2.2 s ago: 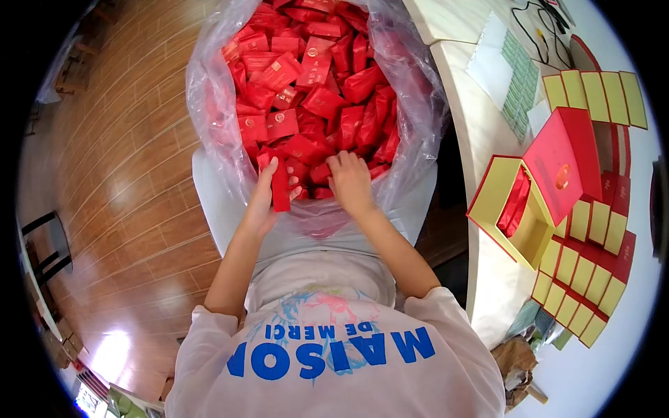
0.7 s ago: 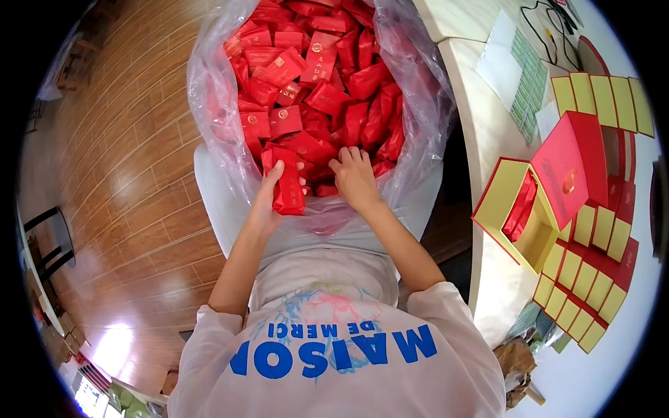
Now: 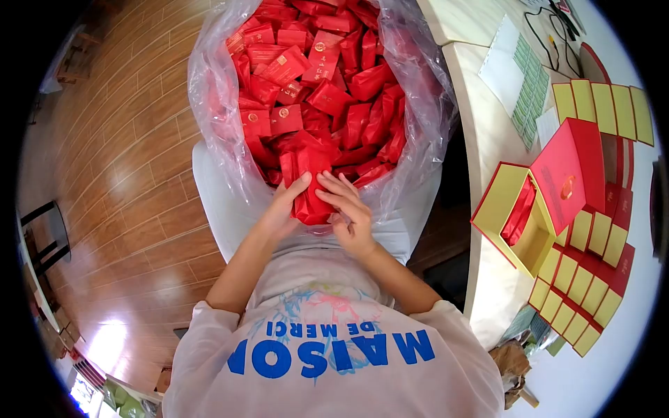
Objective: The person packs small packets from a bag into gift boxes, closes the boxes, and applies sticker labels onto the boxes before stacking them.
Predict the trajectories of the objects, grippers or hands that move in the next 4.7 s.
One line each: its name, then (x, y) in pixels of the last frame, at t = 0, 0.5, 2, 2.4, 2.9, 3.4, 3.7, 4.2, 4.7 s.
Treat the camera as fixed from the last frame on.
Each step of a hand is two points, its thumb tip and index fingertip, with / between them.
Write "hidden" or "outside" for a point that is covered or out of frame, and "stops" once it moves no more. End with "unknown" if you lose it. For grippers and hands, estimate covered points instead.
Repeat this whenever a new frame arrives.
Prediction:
bunch of red packets: (308, 186) (277, 187) (549, 239) (552, 247) (539, 245) (528, 241) (522, 232) (521, 228) (526, 230)
left hand: (301, 171)/(314, 164) (293, 182)/(260, 156) (561, 238)/(565, 199) (568, 244)/(567, 215) (552, 229)/(545, 209) (540, 224)/(554, 212) (500, 241)/(507, 190) (489, 267)/(497, 204) (273, 169)/(262, 152)
right hand: (333, 207)/(319, 193) (321, 160)/(329, 137) (564, 233)/(561, 214) (568, 238)/(564, 223) (558, 228)/(548, 218) (541, 223)/(543, 227) (551, 224)/(535, 226) (535, 209)/(535, 214) (292, 125)/(301, 110)

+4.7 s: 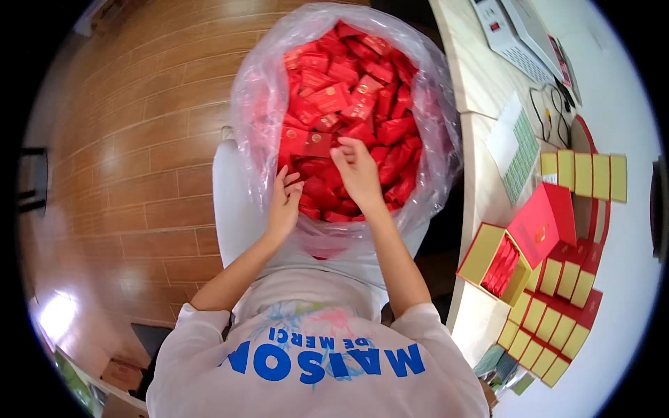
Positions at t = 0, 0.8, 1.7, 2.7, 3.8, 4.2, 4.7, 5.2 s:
bunch of red packets: hidden (317, 176) (335, 208) (311, 188) (315, 196) (321, 200) (332, 204) (333, 203)
left hand: (299, 185)/(290, 167) (318, 173)/(305, 152) (328, 199)/(331, 186) (320, 171)/(307, 164) (322, 180)/(308, 170) (329, 185)/(325, 180) (347, 204)/(330, 173) (349, 208)/(324, 166)
right hand: (333, 151)/(341, 140) (333, 200)/(335, 193) (357, 202)/(367, 180) (332, 222)/(339, 217) (405, 181)/(423, 178) (421, 186)/(415, 182) (394, 190)/(389, 183) (368, 207)/(373, 199)

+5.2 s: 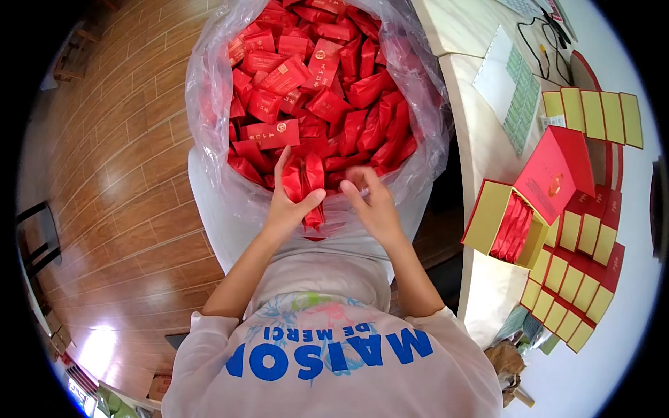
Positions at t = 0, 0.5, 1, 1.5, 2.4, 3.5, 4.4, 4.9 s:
bunch of red packets: (305, 188) (309, 196) (290, 189) (323, 179) (544, 251) (525, 239) stops
left hand: (320, 190)/(290, 149) (326, 206)/(296, 158) (301, 179)/(278, 154) (329, 169)/(325, 150) (554, 259)/(562, 225) (525, 219)/(532, 193) (309, 169)/(315, 160) (262, 174)/(266, 164)
right hand: (343, 185)/(349, 174) (321, 189)/(318, 165) (319, 119)/(333, 86) (339, 226)/(335, 194) (563, 250)/(561, 233) (554, 239)/(549, 235) (329, 156)/(336, 134) (289, 158)/(296, 153)

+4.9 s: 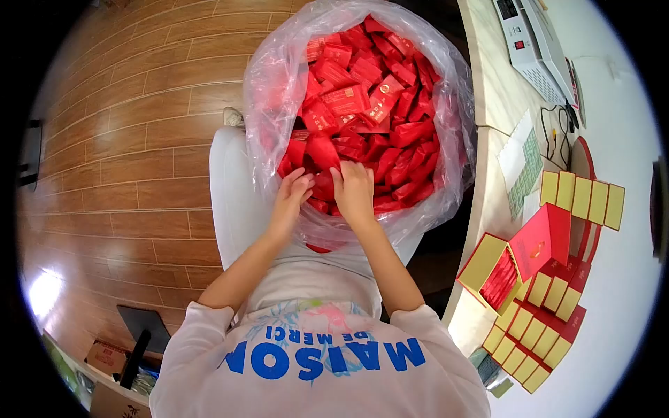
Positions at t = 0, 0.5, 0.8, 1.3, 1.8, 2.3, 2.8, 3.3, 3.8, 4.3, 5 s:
bunch of red packets: (322, 155) (321, 176) (314, 180) (296, 173) (311, 169) (301, 171) (301, 173) (333, 188) (322, 185) (325, 185) (350, 204)
left hand: (303, 178)/(304, 169) (340, 186)/(318, 151) (332, 195)/(313, 154) (317, 172)/(294, 153) (323, 155)/(302, 141) (314, 160)/(296, 147) (313, 164)/(294, 148) (345, 183)/(326, 143) (329, 166)/(313, 153) (331, 169)/(307, 145) (337, 182)/(354, 188)
right hand: (332, 172)/(339, 169) (348, 183)/(346, 169) (322, 173)/(322, 163) (323, 122)/(340, 112) (336, 157)/(351, 143) (371, 124)/(374, 116) (350, 146)/(367, 130) (351, 155)/(355, 147) (345, 178)/(352, 155) (338, 190)/(350, 166) (347, 209)/(387, 162)

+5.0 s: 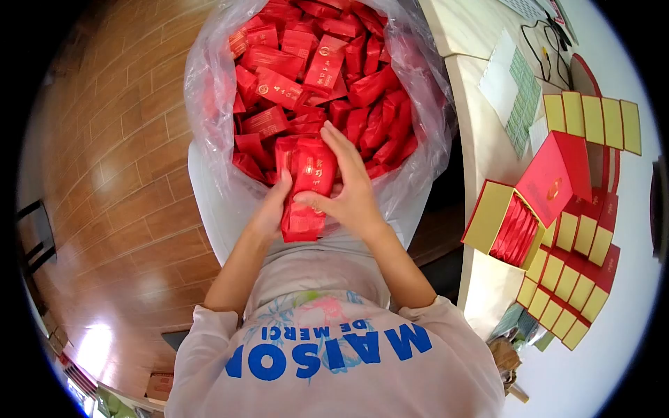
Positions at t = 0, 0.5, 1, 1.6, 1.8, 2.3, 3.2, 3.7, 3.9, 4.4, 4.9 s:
bunch of red packets: (305, 188) (305, 202) (260, 204) (302, 200) (306, 229) (350, 245) (542, 254) (534, 260) (532, 258) (520, 251) (521, 253)
left hand: (284, 169)/(314, 167) (295, 194)/(318, 189) (271, 201)/(269, 183) (317, 192)/(282, 158) (321, 228)/(293, 187) (359, 245)/(347, 198) (549, 255)/(554, 227) (553, 245)/(544, 231) (550, 246)/(544, 231) (538, 237)/(548, 230) (519, 219)/(528, 192)
right hand: (300, 195)/(326, 131) (329, 143)/(328, 151) (285, 118)/(293, 116) (324, 161)/(318, 172) (318, 221)/(315, 186) (373, 244)/(373, 202) (565, 251)/(557, 238) (559, 247)/(548, 244) (555, 246)/(548, 244) (541, 246)/(544, 246) (539, 246)/(539, 245)

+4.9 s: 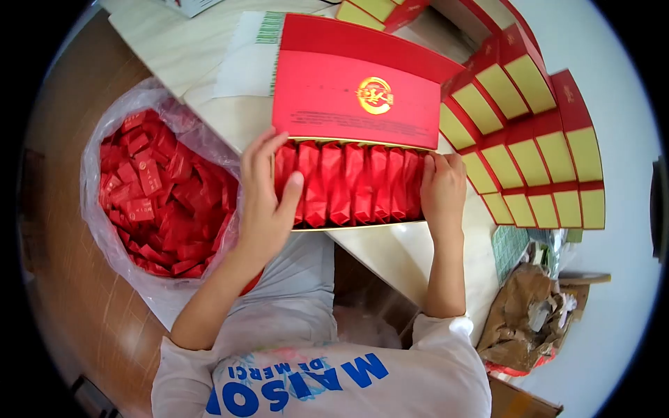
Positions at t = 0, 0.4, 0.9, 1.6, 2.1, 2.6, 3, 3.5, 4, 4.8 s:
red and yellow gift box with hinged lid: (358, 148) (349, 162) (353, 164) (352, 161) (352, 161) (352, 161) (352, 161) (354, 159) (337, 163) (341, 172)
bunch of red packets: (413, 185) (417, 175) (417, 175) (417, 175) (417, 175) (417, 175) (417, 175) (417, 175) (427, 186) (422, 203)
pair of red packets: hidden hidden hidden hidden (167, 256) (164, 268) (172, 271) (427, 253) (481, 220) (457, 195)
left hand: (295, 171)/(283, 135) (310, 230)/(287, 186) (316, 249)/(292, 199) (160, 290)/(151, 282) (150, 264)/(149, 247) (125, 263)/(133, 250) (147, 296)/(156, 243) (376, 213)/(400, 179) (435, 170)/(442, 163) (433, 207)/(436, 191)
right hand: (427, 159)/(430, 157) (433, 167)/(433, 153) (422, 181)/(435, 171) (174, 244)/(157, 223) (169, 258)/(174, 256) (187, 273)/(183, 252) (170, 286)/(173, 241) (419, 259)/(446, 218) (475, 223)/(516, 201) (449, 200)/(465, 181)

